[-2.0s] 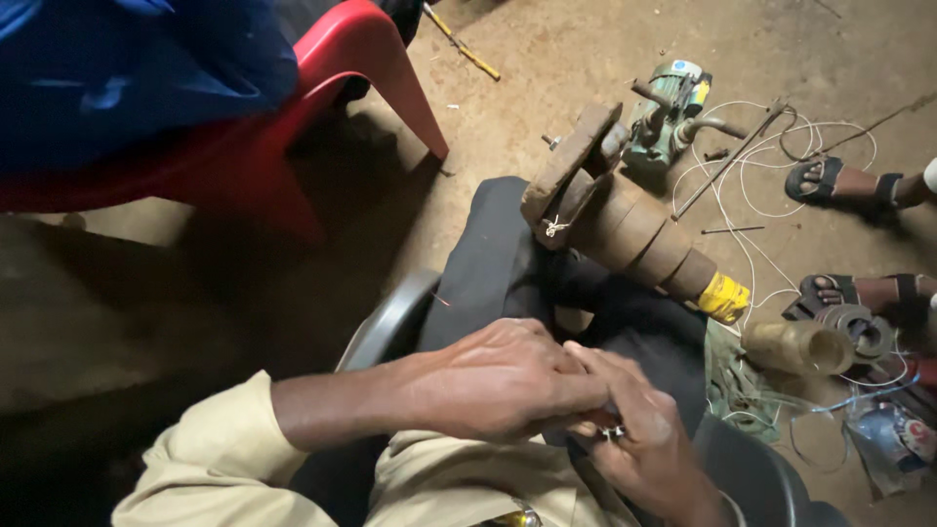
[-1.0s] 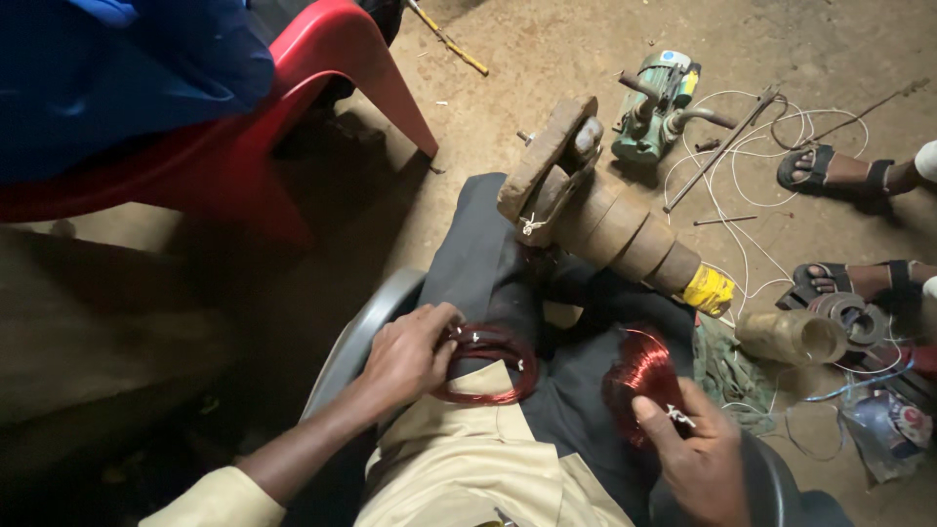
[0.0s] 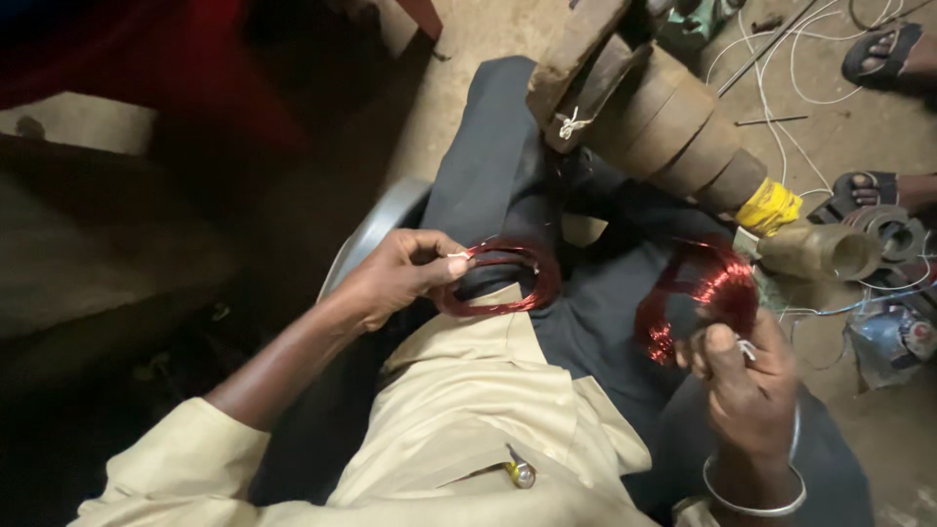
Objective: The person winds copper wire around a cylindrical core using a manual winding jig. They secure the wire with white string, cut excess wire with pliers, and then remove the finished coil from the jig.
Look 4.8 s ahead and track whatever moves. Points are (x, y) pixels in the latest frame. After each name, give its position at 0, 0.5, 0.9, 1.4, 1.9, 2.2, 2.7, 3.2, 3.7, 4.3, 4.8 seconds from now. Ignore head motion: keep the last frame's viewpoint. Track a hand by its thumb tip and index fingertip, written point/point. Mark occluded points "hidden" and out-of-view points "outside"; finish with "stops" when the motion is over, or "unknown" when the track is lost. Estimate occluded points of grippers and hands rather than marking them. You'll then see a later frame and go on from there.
large copper wire coil bundle: (698, 303) (724, 326) (833, 350) (526, 241) (602, 278) (673, 260) (593, 257) (595, 258) (694, 355) (774, 338) (648, 331)
small copper wire coil bundle: (495, 277) (502, 290) (508, 293) (495, 302) (505, 295) (506, 296) (495, 292) (477, 298) (500, 323) stops
left hand: (464, 263)/(467, 269) (464, 279)/(453, 239) (478, 265)/(479, 225) (476, 283)/(462, 269) (477, 285)/(477, 270) (476, 285)/(479, 275) (470, 298)/(466, 296) (440, 271)/(437, 250) (616, 394)/(681, 275) (722, 339)/(743, 304) (593, 299)/(658, 287)
right hand: (718, 330)/(709, 314) (749, 370)/(744, 342) (818, 400)/(814, 378) (503, 283)/(540, 253) (602, 278)/(609, 272) (618, 297)/(641, 216) (542, 285)/(571, 246) (569, 297)/(593, 269) (752, 412)/(708, 382) (793, 360)/(853, 308) (604, 384)/(651, 357)

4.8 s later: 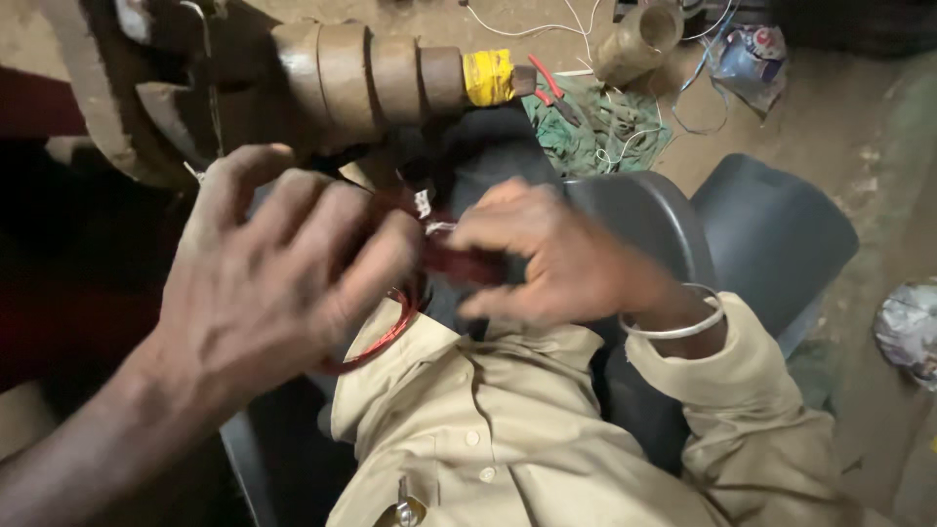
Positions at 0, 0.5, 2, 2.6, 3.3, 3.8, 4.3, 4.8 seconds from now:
large copper wire coil bundle: (447, 246) (439, 201) (371, 319) (323, 400) (355, 368) (360, 354) (380, 349) (387, 333)
left hand: (377, 260)/(403, 212) (305, 370)/(321, 328) (328, 326)/(322, 315) (298, 387)/(312, 372) (301, 345)/(320, 329) (315, 336)/(337, 353) (339, 322)/(357, 340) (309, 296)/(337, 312)
right hand: (464, 311)/(475, 261) (493, 316)/(487, 288) (418, 257)/(400, 234) (458, 279)/(448, 263) (393, 344)/(372, 321) (419, 304)/(396, 284) (421, 325)/(396, 308) (439, 334)/(416, 301)

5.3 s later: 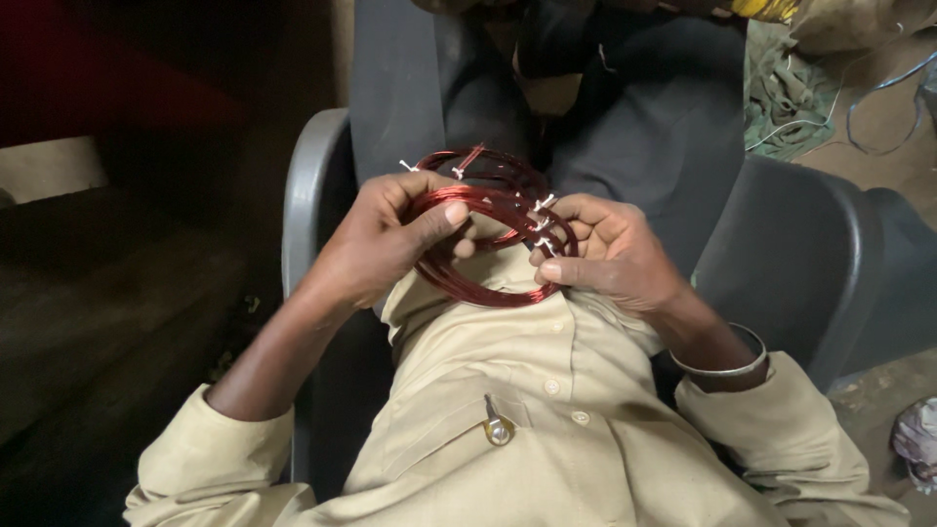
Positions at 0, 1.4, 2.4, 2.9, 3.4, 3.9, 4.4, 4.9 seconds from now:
large copper wire coil bundle: (488, 244) (435, 267) hidden hidden (375, 307) (429, 274) (392, 317) (394, 328)
red-handled pliers: hidden hidden (725, 30) (717, 32) (714, 89) outside (739, 252) (704, 230)
left hand: (459, 202)/(472, 209) (404, 191)/(408, 235) unknown
right hand: (549, 268)/(535, 223) outside (691, 85)/(714, 65) (704, 65)/(742, 45) (732, 112)/(731, 102) outside (729, 279)/(703, 220) (690, 273)/(658, 203)

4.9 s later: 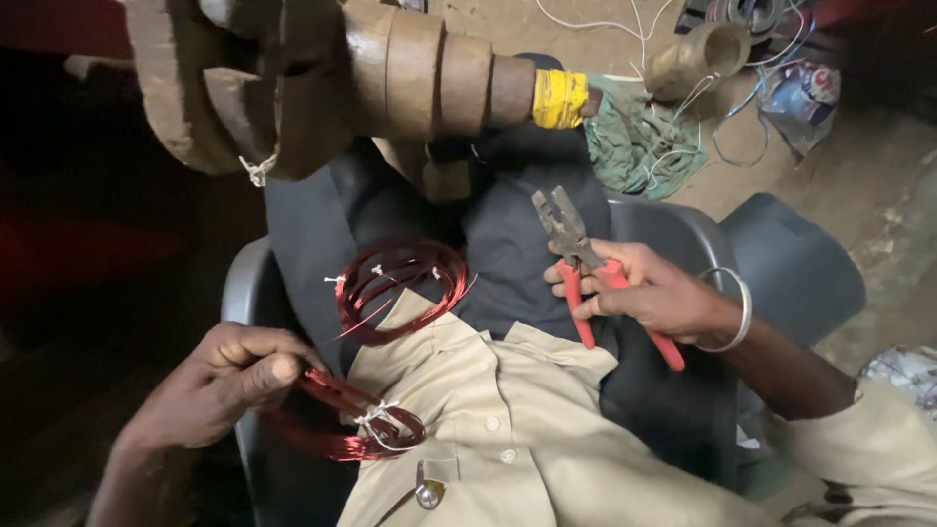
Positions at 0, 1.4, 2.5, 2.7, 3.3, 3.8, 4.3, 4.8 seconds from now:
large copper wire coil bundle: (351, 417) (349, 347) (356, 354) (357, 355) (363, 377) (355, 356) (355, 344) (350, 342)
red-handled pliers: (593, 271) (716, 265) (755, 244) (747, 241) (732, 210) (770, 203) (776, 216) (782, 208)
left hand: (289, 361)/(315, 383) (276, 299)/(285, 336) (269, 294)/(299, 316) (273, 296)/(299, 322) (287, 317)/(309, 337) (278, 300)/(304, 320) (270, 298)/(296, 317) (272, 296)/(295, 317)
right hand: (593, 308)/(556, 255) (723, 282)/(710, 252) (735, 272)/(705, 228) (726, 272)/(699, 227) (708, 241)/(707, 197) (753, 213)/(773, 194) (744, 233)/(743, 193) (761, 237)/(764, 215)

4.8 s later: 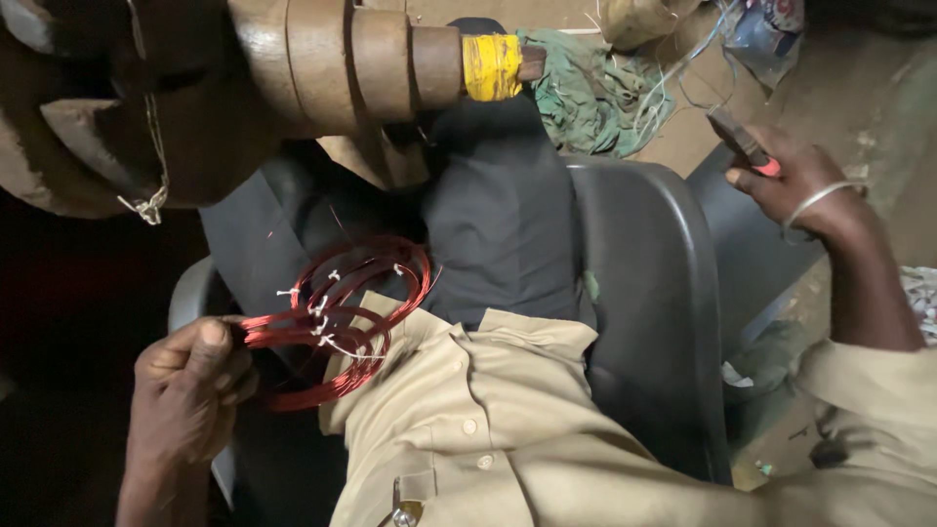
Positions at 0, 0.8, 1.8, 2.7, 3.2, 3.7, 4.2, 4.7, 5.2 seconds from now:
large copper wire coil bundle: (312, 356) (318, 351) (439, 270) (416, 302) (413, 321) (428, 273) (608, 201) (625, 180) (559, 210)
small copper wire coil bundle: (363, 281) (363, 281) (363, 281) (363, 281) (363, 281) (363, 281) (363, 281) (317, 290) (310, 299)
red-handled pliers: (748, 148) (726, 97) hidden hidden hidden hidden hidden hidden hidden
left hand: (216, 321)/(248, 338) (220, 324)/(263, 334) (383, 310)/(398, 275) (326, 317)/(337, 250) (372, 372)/(390, 331) (327, 309)/(358, 277) (307, 312)/(269, 305) (265, 300)/(249, 294) (268, 258)/(269, 227)
right hand: (730, 181)/(732, 157) (695, 115)/(715, 81) (448, 268)/(466, 180) (470, 315)/(433, 239) (460, 303)/(429, 226) (504, 229)/(488, 219) (682, 168)/(669, 163) (714, 141)/(694, 160) (666, 151)/(646, 193)

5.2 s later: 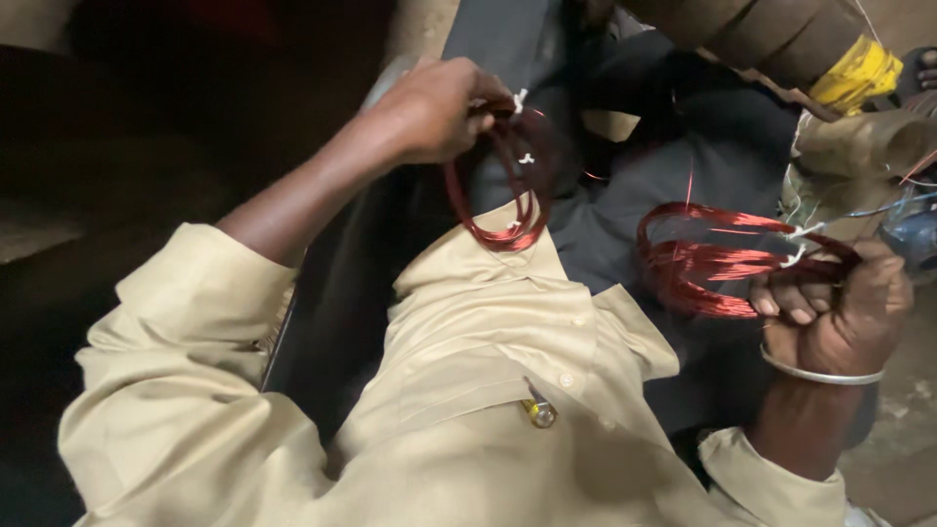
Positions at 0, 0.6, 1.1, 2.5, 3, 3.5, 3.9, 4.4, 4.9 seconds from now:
large copper wire coil bundle: (739, 261) (716, 215) (580, 223) hidden hidden (376, 137) (480, 100) outside (433, 6)
small copper wire coil bundle: (498, 179) (529, 162) (529, 162) (622, 248) (629, 214) (599, 186) (597, 178) stops
left hand: (488, 118)/(508, 94) (673, 306)/(633, 147) (592, 246)/(559, 223) unknown
right hand: (903, 278)/(840, 299) (861, 254)/(785, 260) (737, 337)/(789, 245) (496, 166)/(488, 101) (495, 147)/(483, 102) (490, 129)/(489, 91) (553, 116)/(561, 74) (613, 157)/(657, 47) (683, 156)/(734, 59)

